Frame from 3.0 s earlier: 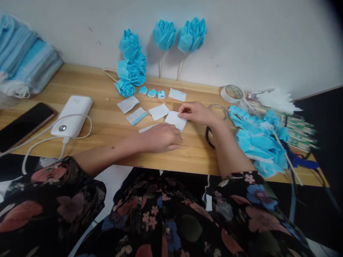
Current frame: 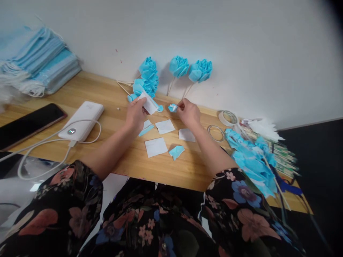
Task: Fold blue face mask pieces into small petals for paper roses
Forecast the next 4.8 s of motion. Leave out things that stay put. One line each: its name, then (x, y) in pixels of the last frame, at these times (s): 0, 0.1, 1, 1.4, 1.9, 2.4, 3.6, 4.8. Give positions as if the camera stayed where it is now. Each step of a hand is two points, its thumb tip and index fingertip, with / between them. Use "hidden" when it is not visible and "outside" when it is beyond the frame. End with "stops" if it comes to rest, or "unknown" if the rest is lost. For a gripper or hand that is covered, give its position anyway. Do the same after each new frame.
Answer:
white mask piece with blue edge: (148, 103) (150, 104) (160, 111) (159, 109) (170, 120) (173, 118) (173, 118) (188, 168)
small folded blue petal: (173, 108) (175, 106) (172, 110) (175, 117) stops
left hand: (146, 97)/(145, 98) (147, 98)/(146, 99) (159, 106)/(159, 108) (157, 104)/(157, 106) (169, 115)/(169, 121) (170, 105)/(170, 119) (169, 111)/(167, 114) (178, 143)/(177, 142)
right hand: (180, 107)/(178, 107) (181, 107)/(178, 106) (182, 112)/(174, 105) (184, 114)/(180, 101) (172, 122)/(171, 111) (179, 116)/(176, 111) (181, 115)/(177, 107) (218, 140)/(214, 139)

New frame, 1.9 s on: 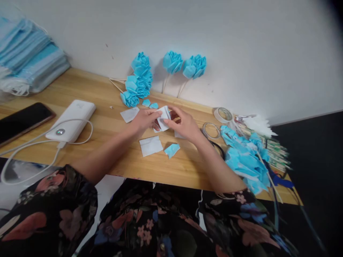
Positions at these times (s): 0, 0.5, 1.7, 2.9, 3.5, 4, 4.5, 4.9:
thin white tape roll: (211, 131) (211, 131) (211, 131) (210, 129) (183, 113) (176, 117) stops
white mask piece with blue edge: (164, 118) (167, 116) (167, 116) (183, 166) stops
left hand: (163, 112)/(163, 119) (164, 102)/(165, 116) (164, 108)/(161, 111) (173, 141)/(173, 140) (168, 121)/(168, 124) (166, 116)/(169, 111) (167, 115)/(170, 118) (169, 116)/(168, 123)
right hand: (166, 120)/(166, 108) (174, 114)/(171, 109) (175, 113)/(172, 104) (213, 137)/(210, 136) (193, 116)/(192, 117) (182, 126)/(181, 124) (177, 128)/(176, 128) (175, 129)/(176, 131)

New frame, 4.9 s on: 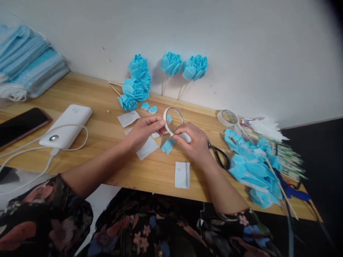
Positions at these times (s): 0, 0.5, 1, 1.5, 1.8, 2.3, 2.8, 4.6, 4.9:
black scissors: (220, 156) (220, 156) (220, 156) (220, 156) (220, 156) (209, 152) (212, 134) (182, 136) (182, 136)
thin white tape roll: (174, 121) (174, 122) (175, 121) (174, 120) (165, 111) (161, 112) (156, 111) (166, 111) (166, 111)
left hand: (166, 122)/(166, 129) (169, 125)/(167, 132) (170, 125)/(170, 128) (168, 123)/(168, 125) (161, 115)/(160, 117) (160, 112)/(159, 118) (152, 105)/(153, 114) (163, 121)/(172, 112) (162, 123)/(174, 112)
right hand: (173, 135)/(174, 137) (171, 138)/(175, 138) (170, 138)/(174, 136) (170, 135)/(171, 132) (211, 131)/(206, 124) (214, 157)/(214, 149) (207, 132)/(196, 120) (183, 137)/(168, 139) (182, 137)/(170, 141)

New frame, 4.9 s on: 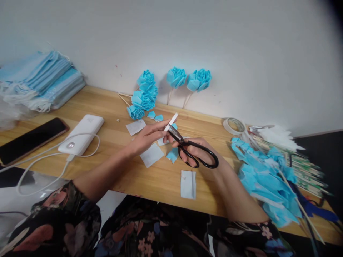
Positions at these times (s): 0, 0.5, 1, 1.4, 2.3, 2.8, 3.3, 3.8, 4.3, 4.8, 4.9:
black scissors: (188, 146) (187, 146) (189, 146) (187, 148) (182, 154) (188, 148) (187, 150) (188, 148) (188, 149) (193, 149) (191, 149)
thin white tape roll: (171, 121) (171, 122) (172, 121) (170, 122) (171, 126) (169, 123) (176, 129) (177, 132) (177, 128) (171, 123) (170, 123)
left hand: (168, 132)/(179, 122) (169, 135)/(179, 122) (170, 131)/(178, 130) (168, 130)/(174, 131) (172, 132)/(178, 126) (168, 127)/(175, 123) (175, 137)/(180, 135) (173, 137)/(170, 144) (174, 136)/(176, 138) (165, 124)/(168, 129) (164, 123)/(165, 131)
right hand: (187, 147)/(175, 150) (184, 146)/(177, 153) (188, 143)/(172, 146) (183, 149)/(170, 148) (181, 165)/(165, 154) (185, 155)/(169, 153) (185, 149)/(173, 153) (184, 145)/(171, 150) (181, 148)/(170, 151) (198, 156)/(174, 147) (195, 155)/(173, 149)

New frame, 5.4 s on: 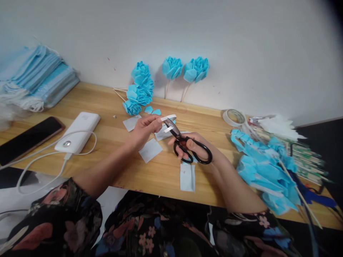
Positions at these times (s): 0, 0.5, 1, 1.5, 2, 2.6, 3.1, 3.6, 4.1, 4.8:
black scissors: (185, 143) (185, 142) (185, 141) (186, 141) (184, 142) (178, 151) (197, 133) (186, 131) (184, 126) (188, 125)
left hand: (163, 118)/(160, 129) (163, 120)/(156, 132) (165, 124)/(160, 134) (166, 122)/(167, 125) (166, 122)/(167, 126) (165, 122)/(169, 121) (161, 119)/(160, 125) (163, 118)/(158, 131) unknown
right hand: (188, 141)/(170, 147) (187, 138)/(169, 145) (186, 135)/(170, 144) (194, 132)/(170, 145) (184, 135)/(168, 146) (173, 157)/(165, 152) (214, 140)/(179, 127) (174, 137)/(178, 121) (178, 131)/(181, 117) (184, 129)/(184, 115)

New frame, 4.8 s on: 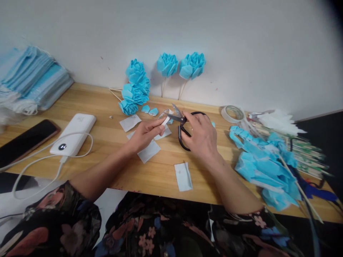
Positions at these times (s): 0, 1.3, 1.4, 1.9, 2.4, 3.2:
black scissors: (185, 123) (189, 135) (184, 137) (183, 137) (185, 135) (180, 142)
left hand: (164, 126)/(169, 128) (161, 121)/(167, 124) (162, 123)/(167, 127) (166, 129)/(165, 136) (167, 129)/(166, 137) (166, 126)/(162, 132)
right hand: (182, 127)/(181, 113) (200, 126)/(168, 141) (193, 128)/(166, 144) (190, 123)/(165, 142) (189, 120)/(167, 138) (184, 137)/(165, 148)

